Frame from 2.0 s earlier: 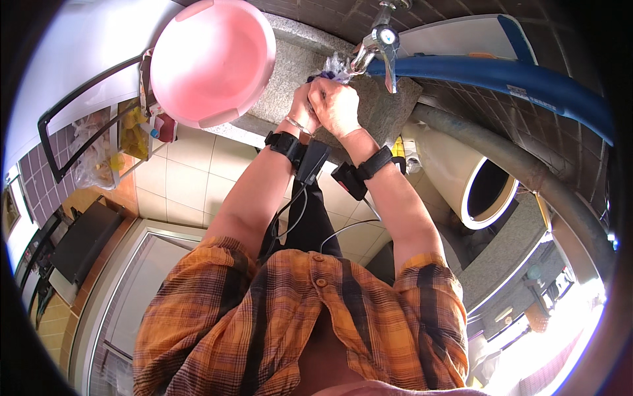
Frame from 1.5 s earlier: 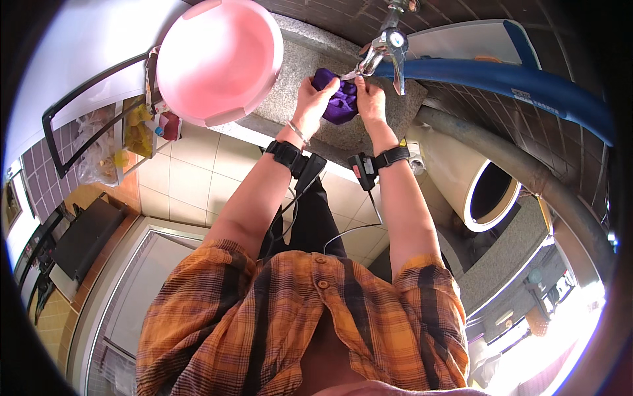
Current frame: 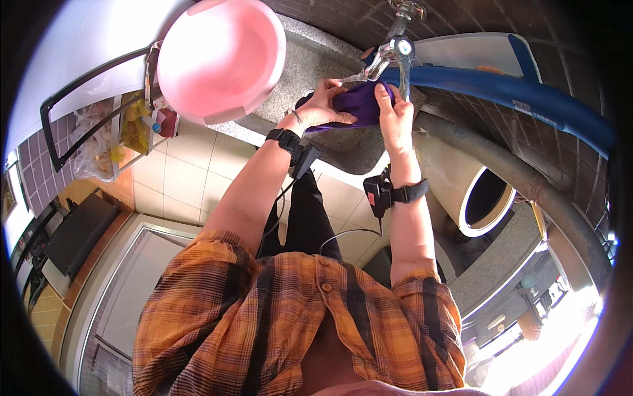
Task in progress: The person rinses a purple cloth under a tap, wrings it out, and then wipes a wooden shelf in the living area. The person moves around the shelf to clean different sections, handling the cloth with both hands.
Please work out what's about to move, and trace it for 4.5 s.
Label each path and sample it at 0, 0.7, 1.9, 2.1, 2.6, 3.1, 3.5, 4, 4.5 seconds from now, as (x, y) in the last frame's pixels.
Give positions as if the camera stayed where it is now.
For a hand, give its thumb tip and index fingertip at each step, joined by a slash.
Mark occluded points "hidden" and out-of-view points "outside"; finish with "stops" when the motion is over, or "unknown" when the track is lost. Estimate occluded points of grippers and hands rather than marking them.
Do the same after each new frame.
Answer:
purple cloth: (356, 104) (351, 79) (349, 102) (350, 117) (353, 117) (354, 121) (342, 109) (348, 129) (351, 139)
chrome tap lever: (404, 64) (396, 62) (385, 59) stops
left hand: (354, 121)/(348, 90) (342, 76)/(345, 63) (337, 100)/(341, 90) (334, 114)/(341, 108) (329, 91)/(336, 89) (359, 95)/(357, 83) (349, 97)/(339, 94) (324, 89)/(330, 80) (372, 97)/(356, 113)
right hand: (377, 85)/(373, 89) (396, 103)/(392, 97) (376, 95)/(347, 111) (371, 88)/(343, 92) (379, 99)/(348, 102) (343, 130)/(339, 116) (332, 138)/(345, 123) (354, 135)/(338, 134) (332, 151)/(334, 140)

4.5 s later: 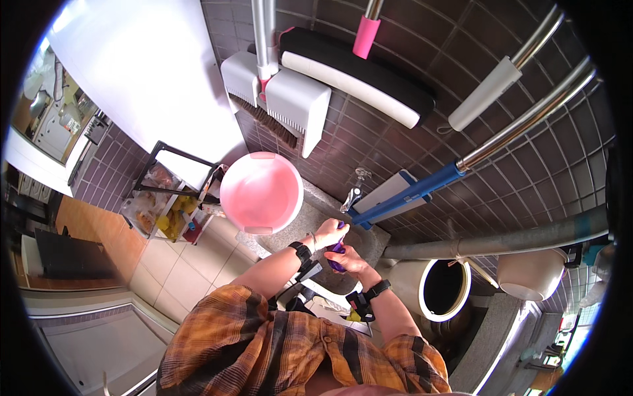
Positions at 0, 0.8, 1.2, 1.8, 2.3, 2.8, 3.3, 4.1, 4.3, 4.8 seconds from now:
left hand: (350, 226)/(341, 237) (334, 225)/(343, 225) (357, 224)/(352, 236) (354, 222)/(348, 234) (356, 237)/(360, 241) (351, 226)/(345, 238) (343, 222)/(338, 236) (353, 236)/(347, 246) (346, 227)/(342, 236) (344, 227)/(344, 231)
right hand: (325, 256)/(326, 253) (339, 251)/(332, 257) (332, 256)/(332, 259) (331, 257)/(348, 249) (347, 254)/(331, 251) (322, 261)/(329, 261) (326, 260)/(342, 247) (324, 260)/(324, 265) (318, 258)/(324, 258) (325, 258)/(343, 249)

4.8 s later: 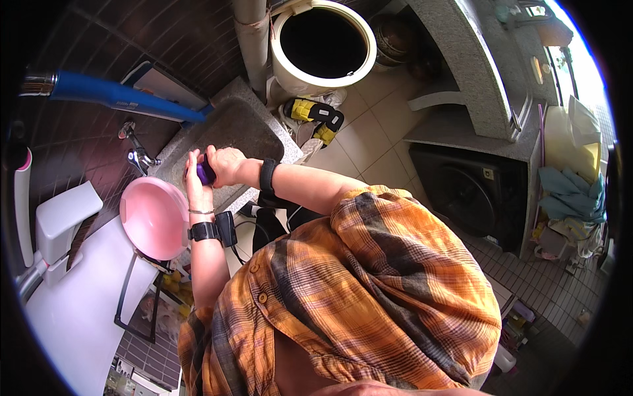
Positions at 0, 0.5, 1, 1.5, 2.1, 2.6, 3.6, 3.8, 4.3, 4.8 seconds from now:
purple cloth: (206, 172) (213, 170) (207, 174) (209, 170) (222, 157) (221, 152) (221, 148) (223, 151) (221, 150) (219, 156)
left hand: (189, 153)/(195, 152) (193, 153)/(205, 142) (182, 144)/(193, 162) (186, 154)/(203, 153) (189, 144)/(213, 153) (198, 138)/(204, 145) (196, 142)/(209, 142) (184, 137)/(209, 133) (186, 146)/(207, 147) (177, 151)/(200, 148)
right hand: (215, 186)/(214, 158) (205, 164)/(201, 179) (213, 191)/(221, 185) (212, 188)/(217, 180) (223, 177)/(231, 164) (212, 135)/(218, 147) (222, 166)/(217, 150) (217, 160)/(220, 156) (225, 169)/(223, 162) (204, 157)/(213, 156)

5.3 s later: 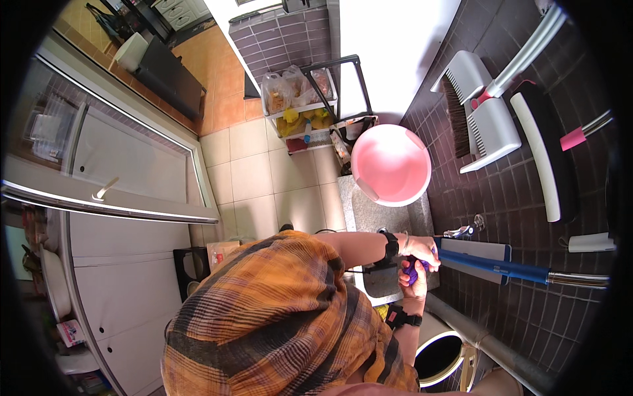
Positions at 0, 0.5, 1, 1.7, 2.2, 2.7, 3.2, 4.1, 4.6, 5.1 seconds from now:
purple cloth: (415, 269) (420, 261) (411, 256) (269, 144) (189, 148) (209, 115) (203, 97) (182, 74) (189, 42) (195, 17)
left hand: (441, 265)/(435, 269) (438, 236)/(431, 250) (427, 243)/(429, 237) (268, 131)/(269, 130) (183, 128)/(189, 133) (205, 102)/(208, 108) (198, 87)/(203, 83) (176, 65)/(181, 69) (182, 45)/(185, 45) (191, 22)/(195, 17)
right hand: (420, 260)/(410, 256) (401, 263)/(415, 260) (414, 256)/(403, 251) (253, 154)/(261, 148) (179, 150)/(183, 159) (199, 127)/(203, 127) (199, 92)/(200, 105) (182, 81)/(188, 78) (190, 40)/(195, 41) (193, 14)/(194, 17)

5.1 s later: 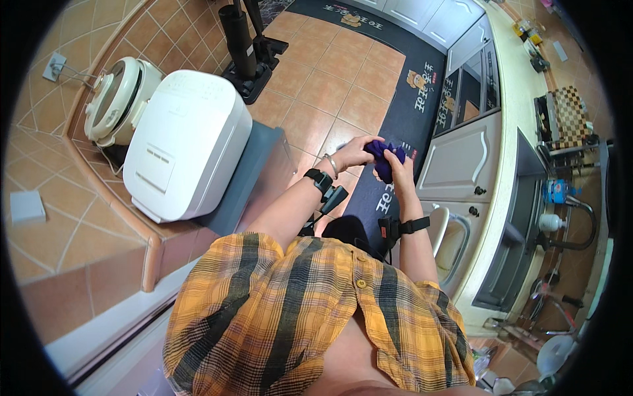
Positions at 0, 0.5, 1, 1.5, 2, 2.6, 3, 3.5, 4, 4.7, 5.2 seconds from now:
purple cloth: (384, 158) (396, 73) (372, 31) outside (328, 0) (351, 14) (380, 5) outside outside outside outside
left hand: (368, 159)/(381, 145) (389, 61)/(390, 65) (372, 10)/(374, 15) outside outside (351, 0)/(352, 2) outside outside outside outside outside
right hand: (387, 152)/(381, 155) (416, 60)/(409, 71) (373, 21)/(363, 29) outside/(346, 2) outside/(325, 3) (351, 12)/(349, 16) (381, 5)/(377, 7) outside outside outside outside

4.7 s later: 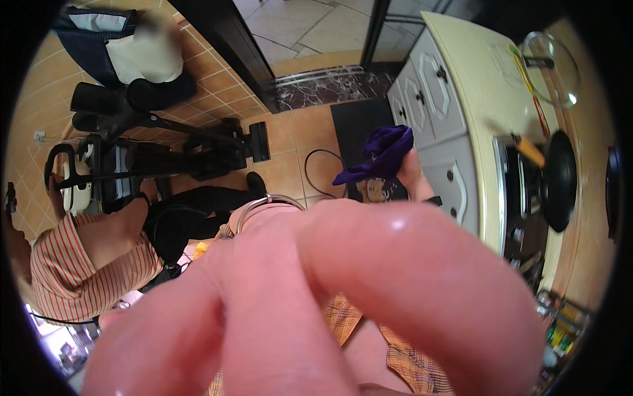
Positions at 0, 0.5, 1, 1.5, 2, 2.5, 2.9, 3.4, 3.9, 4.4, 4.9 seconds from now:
purple cloth: (382, 153) (351, 41) outside outside outside outside outside outside outside outside outside
right hand: (402, 135)/(384, 134) (359, 31)/(346, 39) outside outside outside outside outside outside outside outside outside

